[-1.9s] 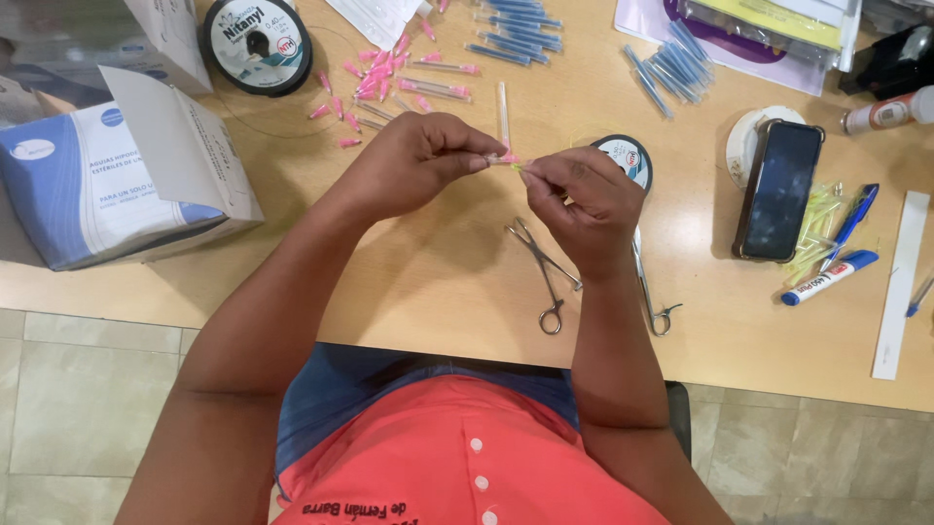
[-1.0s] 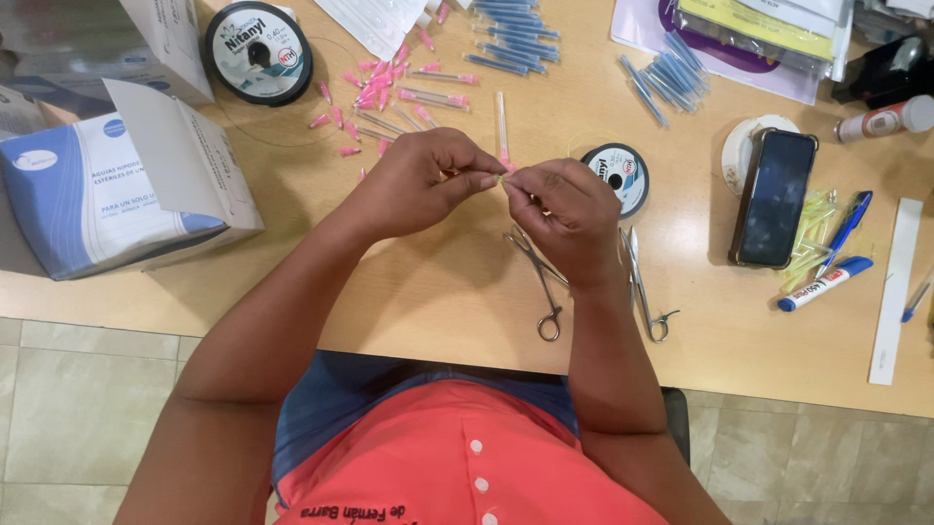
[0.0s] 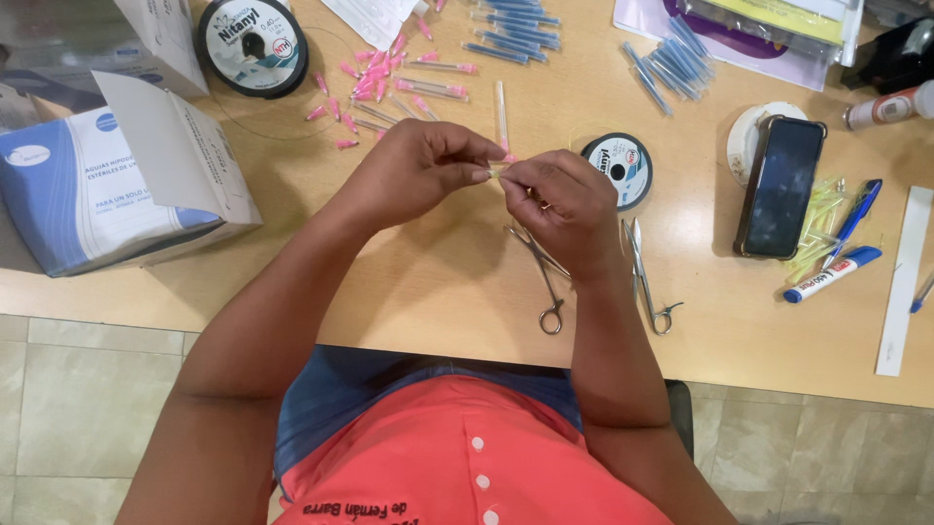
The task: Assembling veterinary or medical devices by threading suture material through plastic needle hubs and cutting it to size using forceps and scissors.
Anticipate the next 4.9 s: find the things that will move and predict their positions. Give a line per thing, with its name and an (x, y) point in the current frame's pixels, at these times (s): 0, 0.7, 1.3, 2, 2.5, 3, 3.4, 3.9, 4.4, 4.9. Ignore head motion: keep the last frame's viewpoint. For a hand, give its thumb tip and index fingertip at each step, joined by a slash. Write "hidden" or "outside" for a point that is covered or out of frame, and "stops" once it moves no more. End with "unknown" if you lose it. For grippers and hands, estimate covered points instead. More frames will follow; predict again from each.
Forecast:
left hand: (486, 173)/(501, 154) (494, 174)/(498, 160) (491, 162)/(500, 169) (501, 177)/(506, 168) (495, 175)/(493, 171) (480, 186)/(480, 191) (491, 194)/(494, 185) (489, 189)/(502, 181) (489, 192)/(502, 184) (496, 188)/(503, 179)

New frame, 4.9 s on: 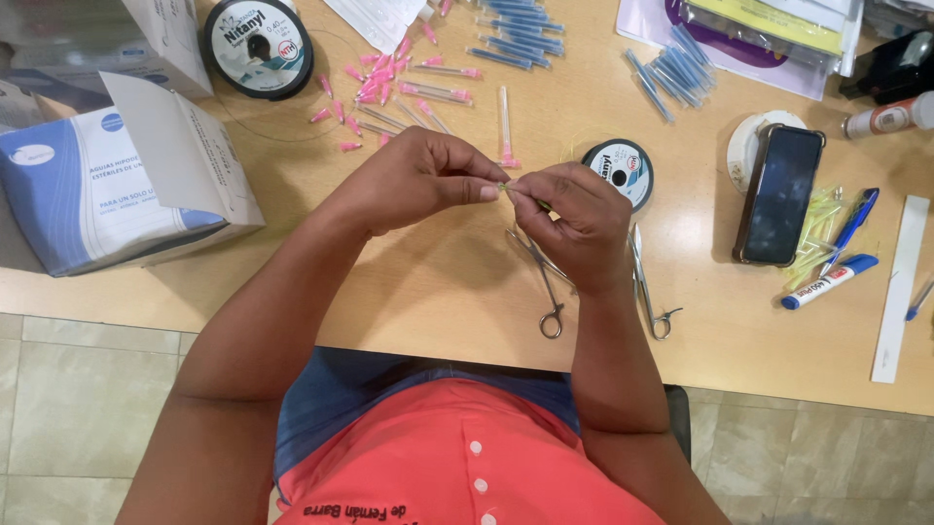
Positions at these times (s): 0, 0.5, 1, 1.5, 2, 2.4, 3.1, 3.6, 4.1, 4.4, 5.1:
yellow-green plastic tube: (505, 187) (506, 182) (508, 178) (509, 173) (515, 176) (536, 184) (534, 182) (528, 199) (530, 201) (527, 199) (521, 194)
left hand: (500, 191)/(508, 182) (489, 194)/(487, 195) (496, 180)/(503, 162) (505, 175)/(508, 148) (511, 175)/(512, 162) (512, 172)/(501, 177) (515, 189)/(521, 182) (515, 196)/(515, 199) (511, 194)/(514, 194) (512, 195)/(514, 194) (504, 191)/(507, 191)
right hand: (511, 183)/(514, 190) (501, 185)/(501, 192) (511, 175)/(511, 185) (517, 170)/(519, 171) (525, 173)/(527, 171) (522, 189)/(540, 147) (531, 184)/(536, 155) (503, 213)/(516, 179) (514, 205)/(522, 191) (509, 204)/(517, 202) (517, 198)/(526, 181)

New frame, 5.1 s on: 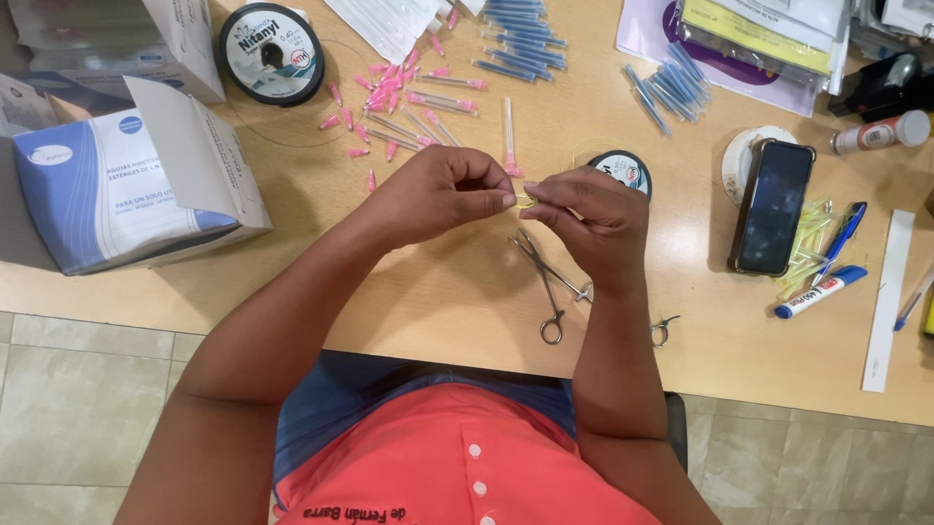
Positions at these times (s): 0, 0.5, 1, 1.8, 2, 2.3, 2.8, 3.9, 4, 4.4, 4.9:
yellow-green plastic tube: (525, 201) (520, 204) (524, 193) (519, 176) (515, 177) (510, 173) (509, 175) (502, 75) stops
left hand: (509, 198)/(511, 198) (509, 205)/(514, 205) (507, 199)/(519, 199) (509, 193)/(514, 182) (508, 190)/(514, 178) (508, 185)/(513, 175) (504, 189)/(510, 177) (455, 173)/(457, 178) (455, 172)/(457, 177) (474, 178)/(471, 170) (490, 184)/(495, 187)
right hand: (522, 205)/(531, 188) (517, 211)/(524, 200) (525, 196)/(534, 181) (527, 177)/(531, 169) (523, 177)/(524, 169) (516, 177)/(515, 168) (512, 179)/(518, 173) (530, 84)/(532, 84) (535, 104)/(529, 103) (506, 172)/(502, 161) (509, 173)/(516, 182)

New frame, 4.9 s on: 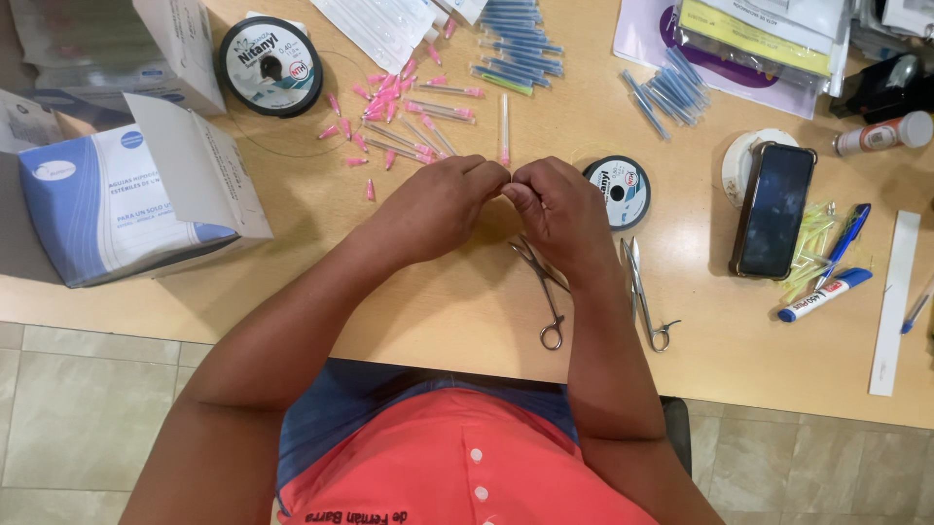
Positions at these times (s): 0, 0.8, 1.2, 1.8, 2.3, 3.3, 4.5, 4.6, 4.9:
black spool of green thread: (617, 193) (617, 193) (617, 193) (617, 193) (598, 185) (618, 188) (663, 261) (676, 269) (617, 215)
capped needle with pink hub: hidden hidden (501, 197) (487, 202) (471, 213) stops
left hand: (488, 193)/(493, 196) (488, 195)/(496, 204) (483, 198)/(491, 210) (472, 202)/(469, 197) (497, 192)/(499, 152) (502, 228)/(511, 238) (490, 212)/(533, 126) (436, 134)/(423, 150) (407, 181)/(391, 193)
right hand: (506, 182)/(514, 190) (511, 186)/(515, 207) (518, 187)/(520, 206) (513, 202)/(532, 163) (564, 207)/(603, 137) (650, 199)/(662, 114) (741, 222)/(646, 174) (740, 234)/(655, 183) (596, 201)/(616, 153)

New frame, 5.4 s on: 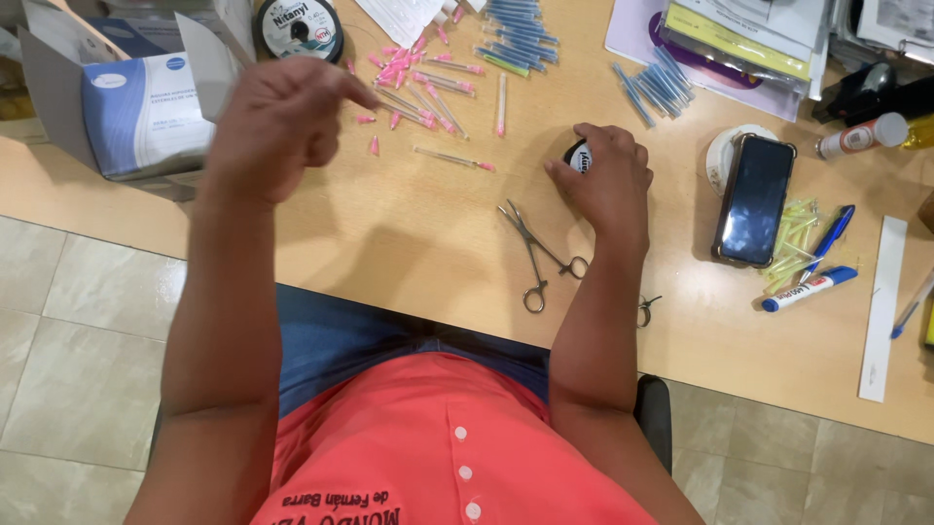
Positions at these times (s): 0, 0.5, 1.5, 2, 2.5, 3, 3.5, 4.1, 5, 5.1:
black spool of green thread: (584, 160) (547, 184) stops
length of thin green thread: (438, 124) (471, 158) (515, 146) (519, 156) (456, 59) (509, 60) (515, 132) (509, 72) (514, 168) (516, 172)
left hand: (342, 79)/(366, 93) (463, 135)/(467, 164) outside (511, 156)/(509, 156) (366, 4)/(351, 5) (417, 39)/(405, 59) (512, 131)/(511, 142) (425, 36)/(405, 60) (508, 180)/(516, 164) (511, 173)/(509, 174)
right hand: (553, 166)/(577, 132) (488, 169)/(482, 158) (537, 135)/(528, 133) (519, 164)/(534, 126) (559, 127)/(555, 130) (586, 108)/(581, 103) (518, 126)/(517, 122) (581, 112)/(576, 111) (523, 170)/(517, 170) (529, 169)/(524, 170)

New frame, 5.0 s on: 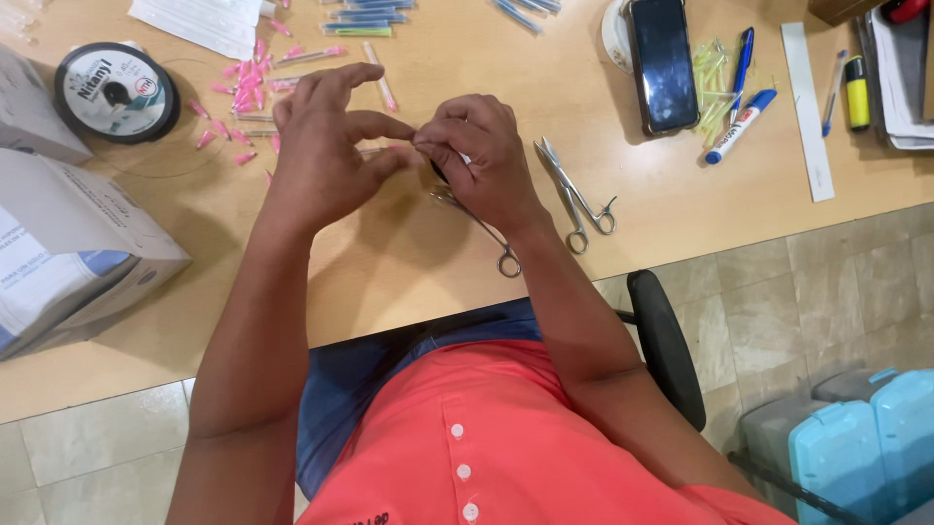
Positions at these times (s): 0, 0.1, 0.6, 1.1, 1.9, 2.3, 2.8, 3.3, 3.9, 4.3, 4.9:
black spool of green thread: (447, 163) (447, 163) (447, 163) (447, 163) (447, 163) (447, 163) (447, 163) (448, 145) (502, 117) (502, 117) hidden
steel scissors: (575, 197) (575, 197) (570, 194) (567, 195) (506, 252) (503, 237) (570, 176) stops
length of thin green thread: (413, 141) (417, 145) (415, 141) (462, 174) (464, 169) (451, 164) (298, 60) (349, 150) (385, 106) (392, 106) (358, 118)
left hand: (414, 155)/(414, 136) (413, 147)/(411, 149) (408, 142)/(411, 145) (454, 176)/(448, 179) (458, 172)/(455, 173) (449, 169)/(447, 167) (284, 48)/(292, 67) (362, 118)/(344, 136) (373, 96)/(376, 95) (391, 106)/(391, 102) (347, 107)/(344, 102)
right hand: (423, 140)/(417, 143) (428, 137)/(423, 139) (589, 232)/(598, 203) (577, 237)/(582, 214) (503, 306)/(504, 290) (487, 272)/(493, 266) (579, 217)/(583, 212) (424, 182)/(404, 156) (378, 132)/(379, 74) (359, 137)/(359, 85) (425, 83)/(420, 57)

